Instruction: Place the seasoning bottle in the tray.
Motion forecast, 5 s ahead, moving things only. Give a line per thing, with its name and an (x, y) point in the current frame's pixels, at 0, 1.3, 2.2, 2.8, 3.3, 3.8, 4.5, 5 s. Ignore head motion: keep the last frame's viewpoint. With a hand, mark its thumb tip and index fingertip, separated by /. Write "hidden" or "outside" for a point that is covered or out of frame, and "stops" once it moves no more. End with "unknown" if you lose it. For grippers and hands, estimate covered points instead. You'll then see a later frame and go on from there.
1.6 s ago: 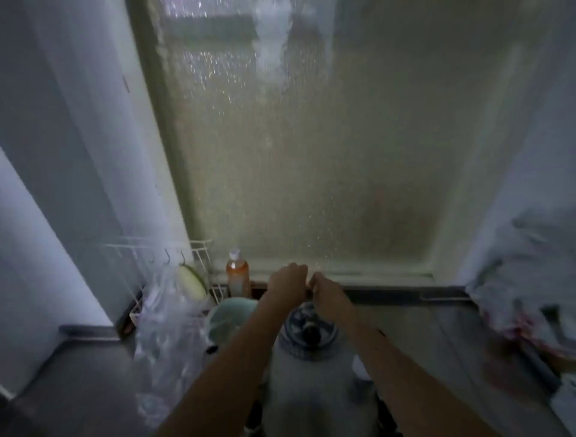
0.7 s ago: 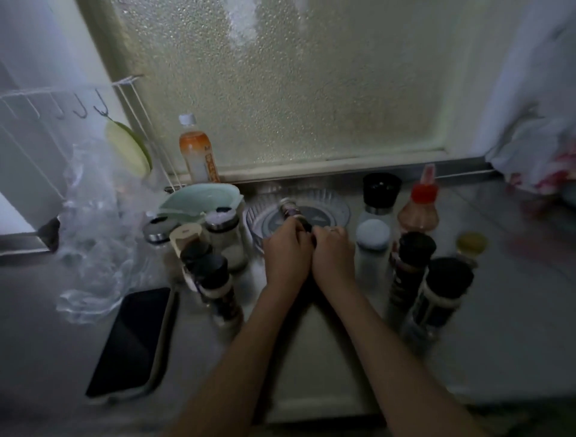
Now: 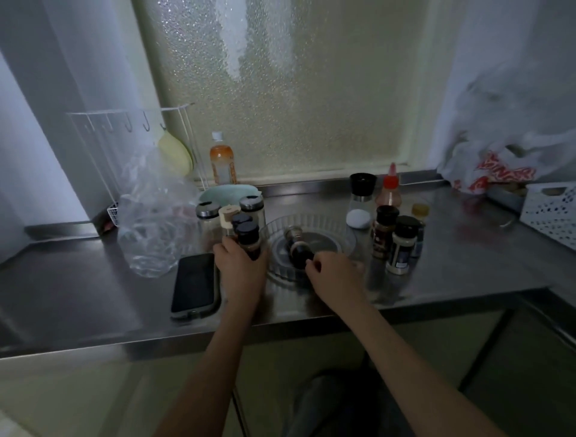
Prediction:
clear round turntable tray: (309, 248) (304, 237) (304, 237) (304, 237) (304, 247) (312, 246) (307, 249) (307, 249)
black-capped pale spice bottle: (299, 248) (301, 252) (295, 204) stops
black-capped pale spice bottle: (249, 241) (273, 220) (279, 186) stops
black-capped pale spice bottle: (402, 245) (402, 245) (402, 245) (329, 220) (305, 219) stops
black-capped orange spice bottle: (241, 225) (241, 225) (244, 229) (245, 234) (235, 223) (278, 232) (290, 191) (290, 191)
small yellow-capped bottle: (418, 229) (418, 229) (418, 229) (418, 229) (418, 229) (418, 229) (417, 228) (331, 228)
left hand: (266, 246)/(238, 243) (292, 231)/(273, 221) (255, 229)/(246, 230) (250, 242)/(234, 246) (250, 226)/(237, 229) (286, 242)/(273, 236) (251, 236)/(224, 235) (249, 231)/(222, 234)
right hand: (310, 256)/(318, 274) (308, 254)/(292, 233) (395, 229)/(426, 226) (319, 233)/(335, 220) (341, 259)/(337, 266) (311, 273)/(311, 273) (405, 235)/(416, 229) (321, 245)/(329, 238)

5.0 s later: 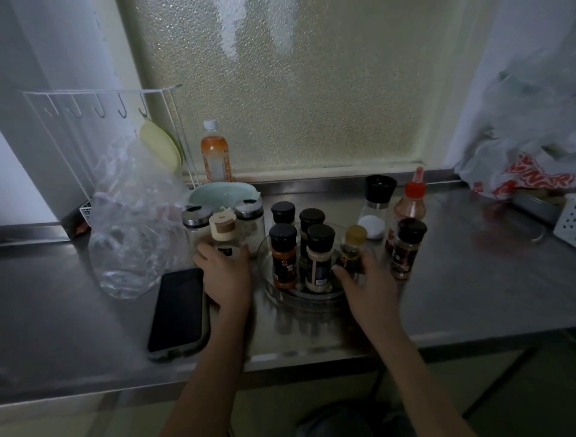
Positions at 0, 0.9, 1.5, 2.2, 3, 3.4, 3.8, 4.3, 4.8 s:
small yellow-capped bottle: (351, 254) (308, 252) stops
beige-lidded white seasoning jar: (225, 237) (281, 251) (283, 214) stops
steel-lidded jar of brown spice: (198, 229) (198, 229) (198, 229) (222, 241) (283, 254) (276, 250) (276, 251) (276, 251) (292, 207)
black-capped brown spice bottle: (406, 249) (406, 249) (406, 249) (406, 249) (406, 249) (406, 249) (411, 239) (305, 273) (267, 242)
red-nozzle sauce bottle: (409, 207) (409, 207) (409, 207) (409, 207) (409, 207) (409, 207) (409, 207) (409, 207) (404, 220)
left hand: (245, 243)/(213, 246) (300, 261)/(270, 244) (254, 231)/(236, 230) (242, 231)/(203, 217) (303, 254)/(282, 229) (289, 266)/(267, 239) (288, 276)/(268, 251) (285, 277)/(267, 251) (258, 222)/(238, 212)
right hand: (333, 266)/(342, 257) (328, 318)/(325, 297) (331, 317)/(323, 293) (302, 311)/(291, 294) (331, 300)/(327, 305) (341, 292)/(338, 268) (393, 237)/(406, 233) (298, 273)/(310, 244) (388, 223)/(408, 211)

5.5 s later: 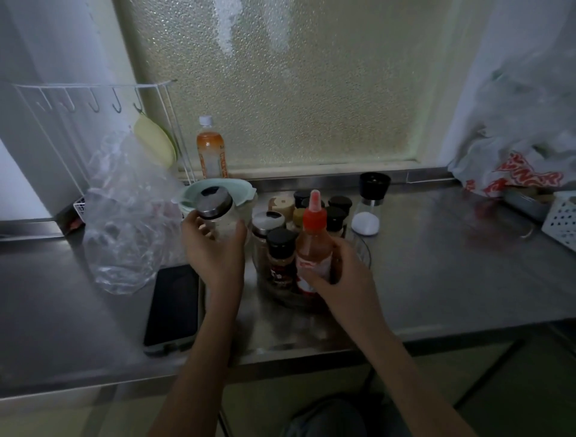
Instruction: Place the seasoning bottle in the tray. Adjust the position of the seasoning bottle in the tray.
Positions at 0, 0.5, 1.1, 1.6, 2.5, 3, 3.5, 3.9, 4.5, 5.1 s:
black-capped pale spice bottle: (341, 206) (341, 206) (341, 206) (341, 206) (341, 206) (341, 206) (341, 206) (342, 282) (331, 270) (306, 295)
steel-lidded jar of brown spice: (267, 236) (267, 236) (267, 236) (267, 236) (267, 236) (267, 236) (267, 236) (267, 236) (267, 236) (325, 198)
red-nozzle sauce bottle: (314, 250) (285, 200) stops
steel-lidded jar of white seasoning: (220, 216) (274, 294) (327, 264) (318, 261) (310, 264) (303, 265) (252, 230) stops
black-topped glass salt grinder: (370, 204) (370, 204) (370, 204) (370, 204) (373, 238) (343, 254) (298, 254) (282, 248) (263, 255) (223, 260)
left hand: (241, 218)/(206, 207) (294, 297)/(264, 275) (309, 286)/(308, 285) (327, 284)/(302, 273) (326, 281)/(299, 268) (323, 278)/(291, 264) (278, 275)/(256, 250) (303, 264)/(267, 247) (288, 253)/(251, 230) (235, 256)/(219, 254)
right hand: (299, 269)/(318, 237) (270, 309)/(281, 264) (304, 279)/(325, 247) (371, 209)/(394, 200) (348, 251)/(372, 230) (328, 263)/(339, 245) (334, 278)/(338, 254) (326, 277)/(361, 245) (337, 239)/(354, 211) (321, 204)/(312, 197)

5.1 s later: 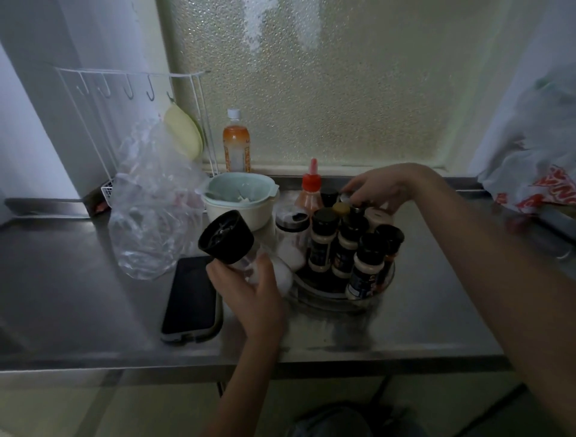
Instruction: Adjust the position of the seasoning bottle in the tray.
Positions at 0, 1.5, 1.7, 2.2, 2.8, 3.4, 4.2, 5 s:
black-capped pale spice bottle: (365, 268) (365, 268) (365, 268) (365, 268) (365, 268) (365, 268) (311, 258) (303, 253)
black-capped orange spice bottle: (385, 251) (385, 251) (385, 251) (385, 251) (385, 251) (385, 251) (385, 251) (329, 274)
beige-lidded white seasoning jar: (378, 220) (378, 220) (378, 220) (378, 220) (378, 220) (378, 220) (373, 265) (365, 284)
steel-lidded jar of brown spice: (351, 201) (292, 263) (288, 255) (329, 200) stops
black-capped brown spice bottle: (329, 198) (329, 198) (329, 198) (329, 198) (329, 198) (329, 198) (329, 198) (397, 243)
black-topped glass salt grinder: (248, 256) (244, 261) (245, 261) (242, 264) (287, 244) (304, 247) (316, 230) (316, 230)
left hand: (259, 252)/(243, 248) (265, 256)/(240, 259) (266, 255)/(240, 258) (266, 254)/(238, 255) (293, 238)/(279, 230) (308, 251)/(294, 232) (320, 268)/(300, 249) (334, 268)/(291, 222)
right hand: (346, 206)/(337, 198) (288, 245)/(287, 209) (281, 245)/(288, 211) (332, 324)/(330, 302) (300, 340)/(295, 306) (300, 335)/(290, 317) (355, 278)/(369, 255) (374, 244)/(390, 233)

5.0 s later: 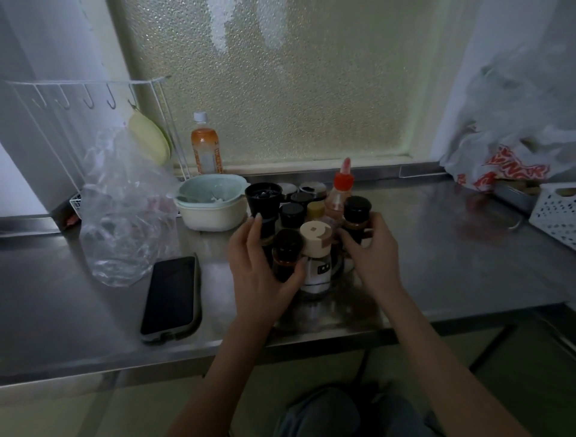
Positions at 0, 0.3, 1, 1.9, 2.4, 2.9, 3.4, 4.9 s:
black-capped orange spice bottle: (286, 256) (292, 253) (304, 246) stops
beige-lidded white seasoning jar: (316, 256) (316, 256) (316, 256) (317, 258) (357, 216) (330, 216) (333, 216) (330, 202)
black-capped brown spice bottle: (355, 225) (327, 215) (302, 235) (257, 238) (265, 245) (280, 244) (286, 253) (313, 241)
red-nozzle sauce bottle: (338, 199) (338, 199) (363, 193) (287, 272) (290, 272) (303, 271) (311, 279) (351, 228)
left hand: (301, 255)/(257, 215) (343, 254)/(308, 218) (326, 246)/(317, 237) (272, 251)/(292, 246) (283, 260)/(292, 251) (299, 261)/(306, 255) (304, 268)/(313, 262) (338, 255)/(313, 216)
right hand: (339, 229)/(354, 218) (310, 223)/(319, 200) (353, 162)/(359, 167) (311, 269)/(321, 234) (342, 222)/(362, 214) (330, 228)/(341, 211) (329, 213)/(324, 194) (335, 219)/(348, 196)

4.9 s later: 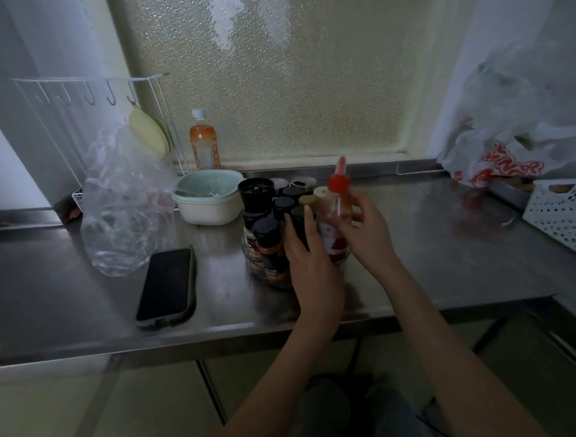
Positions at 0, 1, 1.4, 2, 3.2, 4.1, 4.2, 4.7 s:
small yellow-capped bottle: (308, 203) (309, 211) (309, 213) (314, 180) (336, 237) (318, 229) stops
black-capped brown spice bottle: (302, 232) (312, 236) (312, 236) (340, 251) (306, 205) stops
left hand: (327, 247)/(303, 208) (299, 263)/(287, 258) (303, 263)/(297, 267) (345, 264)/(335, 237) (308, 260)/(305, 256) (283, 260)/(272, 257) (281, 261)/(272, 259) (282, 259)/(277, 265)
right hand: (325, 212)/(339, 189) (302, 188)/(312, 190) (298, 199)/(308, 194) (310, 162)/(321, 149) (329, 225)/(336, 207) (316, 250)/(327, 247) (316, 252)/(327, 248) (303, 264)/(314, 264)

